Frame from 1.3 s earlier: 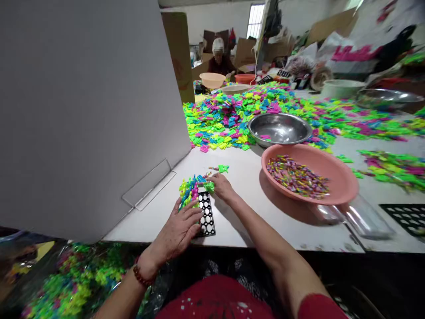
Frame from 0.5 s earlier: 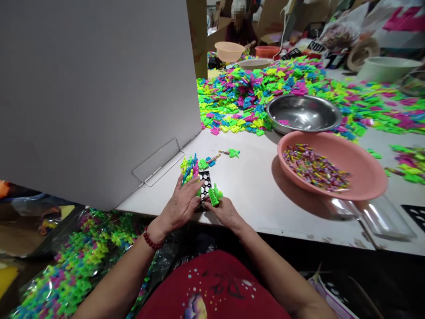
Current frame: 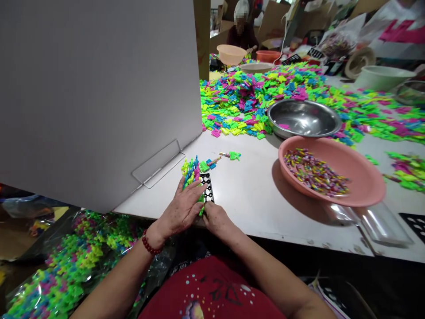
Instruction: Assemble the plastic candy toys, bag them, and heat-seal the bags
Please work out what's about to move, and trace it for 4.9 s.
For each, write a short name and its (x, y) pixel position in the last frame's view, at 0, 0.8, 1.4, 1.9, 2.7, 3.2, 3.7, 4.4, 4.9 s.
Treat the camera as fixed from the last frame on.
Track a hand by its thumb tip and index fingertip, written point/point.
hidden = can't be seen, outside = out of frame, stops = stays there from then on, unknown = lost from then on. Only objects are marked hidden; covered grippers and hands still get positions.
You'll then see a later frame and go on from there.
green plastic toy with candy tube: (204, 166) (206, 160) (212, 171) (198, 163) (197, 166) hidden hidden hidden hidden
green plastic toy with candy tube: (233, 156) (233, 156) (233, 156) (233, 156) (233, 156) (237, 154) (224, 161) (198, 172) hidden
left hand: (201, 203)/(210, 186) (194, 206)/(196, 204) (182, 174)/(188, 169) (192, 165)/(197, 159) (195, 167)/(199, 162) (195, 167)/(199, 162) (194, 166)/(198, 157) (194, 166)/(199, 158) (190, 164)/(195, 155)
right hand: (204, 214)/(201, 214) (216, 167)/(212, 167) (203, 181)/(202, 181) (196, 172)/(195, 174) (197, 174)/(196, 175) (225, 158)/(228, 159) (219, 170)/(220, 170) (200, 180)/(197, 181) (204, 177)/(204, 174)

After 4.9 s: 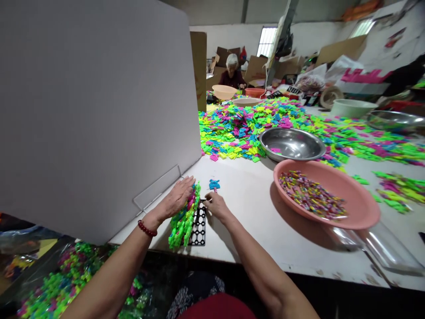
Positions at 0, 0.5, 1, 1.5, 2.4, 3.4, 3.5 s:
blue plastic toy with candy tube: (214, 185) (218, 190) (199, 204) (197, 209) hidden hidden hidden
left hand: (192, 190)/(196, 181) (190, 207)/(198, 195) (194, 207)/(201, 198) (194, 210)/(202, 201) (223, 262)/(242, 244) unknown
right hand: (205, 201)/(204, 198) (216, 199)/(214, 198) (202, 214)/(198, 213) (201, 214)/(197, 215) (225, 226)/(226, 219) (261, 227)/(259, 220) (250, 215)/(249, 211)

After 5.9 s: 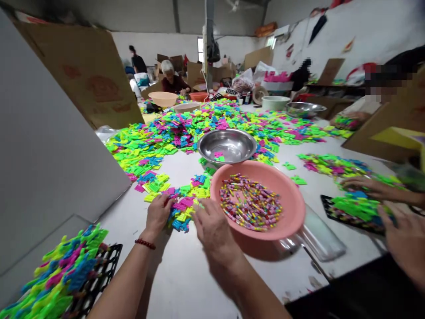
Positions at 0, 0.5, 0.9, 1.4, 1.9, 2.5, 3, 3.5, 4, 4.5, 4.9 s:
bunch of colorful plastic toy pieces: (181, 204) (174, 215) stops
pink plastic horse toy: hidden (170, 238) (147, 259) (149, 303) outside outside outside outside outside outside outside
pink plastic horse toy: hidden (177, 250) (175, 303) stops
clear tube of candy beads: hidden hidden hidden (212, 224) outside outside outside outside outside outside outside
left hand: (172, 198)/(172, 199) (178, 237)/(172, 235) (152, 260)/(147, 265) outside/(152, 291) outside outside unknown
right hand: (196, 211)/(192, 208) (231, 191)/(241, 202) (231, 195)/(239, 197) (212, 234)/(211, 220) outside/(183, 300) outside (222, 285)/(215, 266) outside outside outside outside

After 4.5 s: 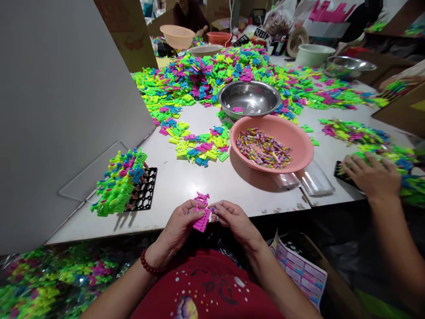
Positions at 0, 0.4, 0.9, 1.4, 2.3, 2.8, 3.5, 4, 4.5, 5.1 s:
right hand: (215, 206)/(210, 212) (214, 209)/(208, 207) (212, 212)/(207, 206) (213, 213)/(209, 208) (212, 212)/(209, 210) (213, 214)/(210, 213) (220, 208)/(217, 204) (217, 214)/(215, 206) (217, 214)/(215, 206) (218, 213)/(212, 208)

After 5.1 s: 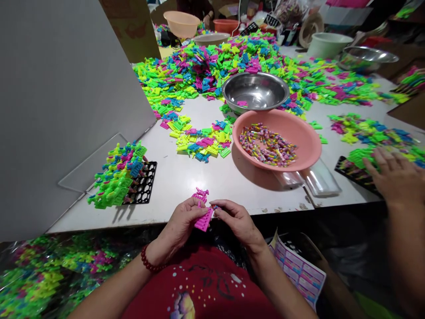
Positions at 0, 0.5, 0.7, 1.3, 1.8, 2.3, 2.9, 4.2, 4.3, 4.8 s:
pink plastic horse toy: (203, 218) (201, 215) (198, 215) (207, 199) (194, 193) (183, 189) (180, 193) hidden hidden (112, 246)
clear tube of candy beads: (216, 208) (216, 207) (218, 208) (239, 178) hidden hidden hidden hidden hidden hidden
left hand: (211, 210)/(204, 209) (211, 209)/(202, 208) (210, 208)/(202, 207) (198, 197)/(190, 199) unknown
right hand: (215, 211)/(210, 204) (217, 210)/(210, 204) (217, 211)/(211, 203) (244, 181)/(235, 170) (289, 143)/(284, 145) (264, 147)/(269, 145) unknown

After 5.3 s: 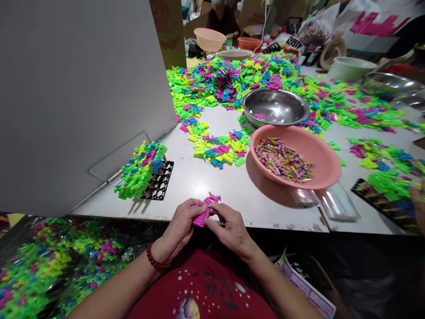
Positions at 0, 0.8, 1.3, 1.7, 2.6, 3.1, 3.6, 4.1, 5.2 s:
pink plastic horse toy: (201, 215) (218, 202) (205, 188) (207, 179) stops
pink plastic horse toy: (212, 200) (212, 200) (212, 200) (215, 201) (210, 195) (212, 198) (212, 202) (213, 205) (211, 214)
clear tube of candy beads: (211, 210) (204, 200) (200, 196) hidden hidden hidden hidden hidden hidden
clear tube of candy beads: hidden hidden hidden hidden hidden (229, 196) (226, 202) (226, 203) (222, 208)
left hand: (209, 209)/(203, 207) (208, 205)/(201, 204) (192, 180)/(186, 178) (217, 200)/(214, 198) (211, 196)/(205, 187) (218, 199)/(211, 189) (216, 208)/(209, 204) (220, 207)/(210, 193) (220, 210)/(215, 202)
right hand: (204, 221)/(204, 207) (197, 220)/(203, 213) (247, 173)/(245, 172) (276, 168)/(275, 167) (260, 151)/(261, 154) (229, 200)/(224, 192) (227, 203)/(222, 200) (228, 204)/(223, 199) (223, 209)/(217, 207)

